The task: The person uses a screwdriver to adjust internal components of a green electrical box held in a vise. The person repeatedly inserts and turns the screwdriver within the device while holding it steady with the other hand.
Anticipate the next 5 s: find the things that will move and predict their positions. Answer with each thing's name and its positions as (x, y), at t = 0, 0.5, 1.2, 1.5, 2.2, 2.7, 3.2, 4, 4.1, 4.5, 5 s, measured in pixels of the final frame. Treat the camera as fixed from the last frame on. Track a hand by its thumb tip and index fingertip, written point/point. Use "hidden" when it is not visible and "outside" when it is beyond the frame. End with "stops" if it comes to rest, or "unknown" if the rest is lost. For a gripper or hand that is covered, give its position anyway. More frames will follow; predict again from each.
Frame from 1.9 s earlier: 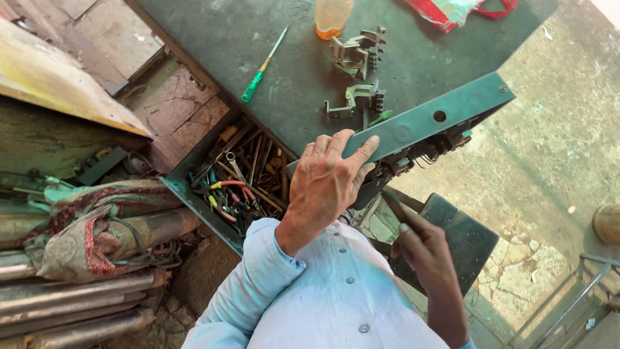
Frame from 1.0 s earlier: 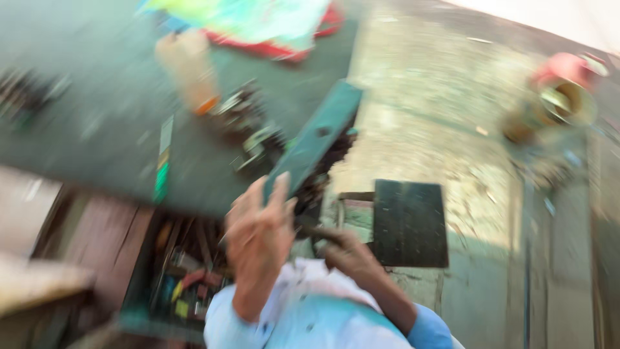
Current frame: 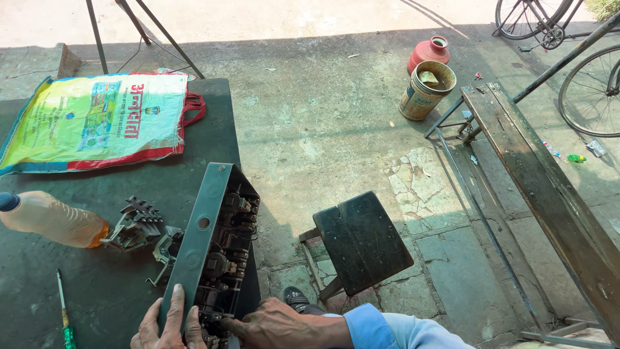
green metal electrical box: (213, 256) (214, 254) (215, 254) (220, 248) (213, 246) (201, 249) (199, 247) (218, 249) (220, 248) (220, 254) (223, 255)
dark flat metal hand tool: (219, 323) (219, 318) (224, 318) (226, 312) (238, 307) (252, 302) (251, 300) (233, 313) (236, 315) (240, 320) (241, 326)
left hand: (195, 311)/(178, 291) (195, 308)/(178, 288) (199, 304)/(182, 285) (205, 303)/(187, 283) (213, 307)/(199, 271) (214, 309)/(203, 270) (213, 308)/(198, 268) (217, 310)/(207, 275) (218, 311)/(208, 277) (214, 318)/(205, 280) (217, 321)/(205, 283)
right hand: (242, 338)/(218, 316) (244, 334)/(222, 315) (246, 328)/(222, 309) (245, 330)/(225, 313) (243, 323)/(229, 305) (245, 320)/(248, 312) (243, 323)/(244, 311) (246, 329)/(230, 311) (246, 332)/(229, 314) (251, 338)/(234, 320) (256, 335)/(232, 321)

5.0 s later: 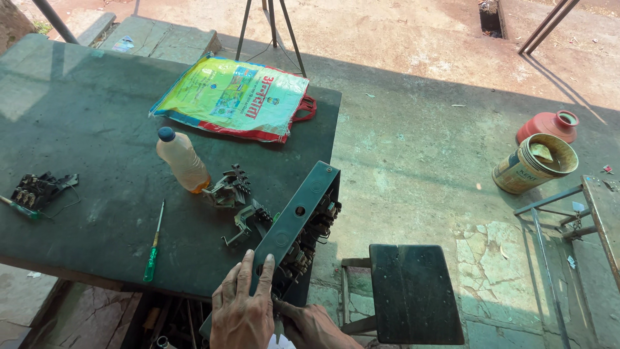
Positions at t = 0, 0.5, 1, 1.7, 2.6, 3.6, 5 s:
green metal electrical box: (293, 238) (286, 239) (284, 238) (282, 237) (278, 240) (277, 243) (286, 241)
dark flat metal hand tool: (279, 305) (286, 304) (287, 300) (288, 300) (291, 298) (289, 303) (280, 306)
left hand: (267, 289)/(271, 253) (265, 290)/(265, 255) (266, 287)/(263, 253) (265, 289)/(263, 254) (257, 293)/(260, 256) (254, 292)/(258, 257) (262, 290)/(264, 254)
right hand: (288, 320)/(273, 298) (288, 321)/(277, 302) (286, 317)/(283, 310) (286, 316)/(284, 310) (287, 316)/(285, 306) (288, 321)/(280, 305) (288, 322)/(275, 295)

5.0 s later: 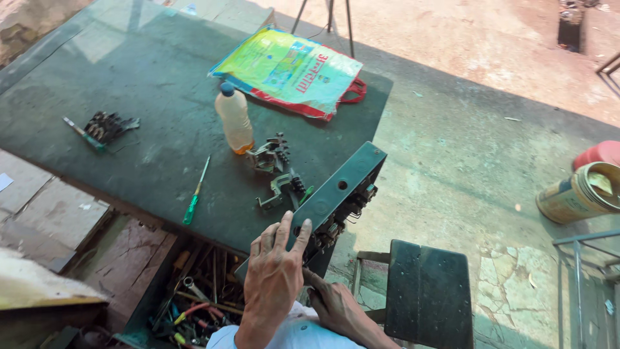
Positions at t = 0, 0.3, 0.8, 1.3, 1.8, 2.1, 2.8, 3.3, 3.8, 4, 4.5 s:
green metal electrical box: (327, 211) (328, 209) (326, 208) (322, 208) (323, 208) (323, 208) (313, 209) (323, 211) (325, 211) (325, 208) (321, 199)
right hand: (312, 290)/(304, 264) (313, 291)/(305, 265) (313, 292)/(304, 267) (313, 288)/(308, 278) (313, 291)/(307, 275) (311, 287)/(308, 277) (305, 289)/(300, 276) (312, 296)/(300, 268) (311, 291)/(301, 269) (311, 289)/(304, 271) (305, 284)/(299, 266)

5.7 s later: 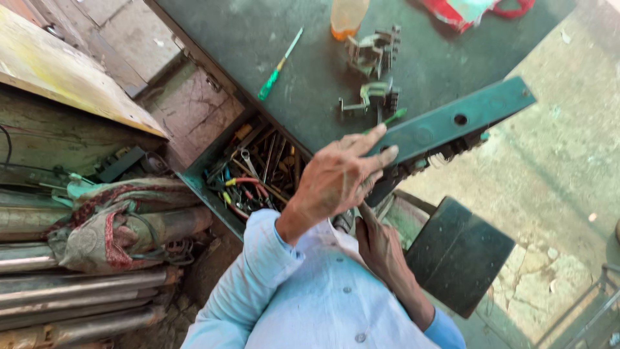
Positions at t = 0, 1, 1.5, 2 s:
dark flat metal hand tool: (364, 209) (370, 204) (364, 201) (363, 196)
left hand: (381, 175)/(395, 149) (380, 171)/(386, 148) (378, 168)/(385, 146) (375, 164)/(379, 141)

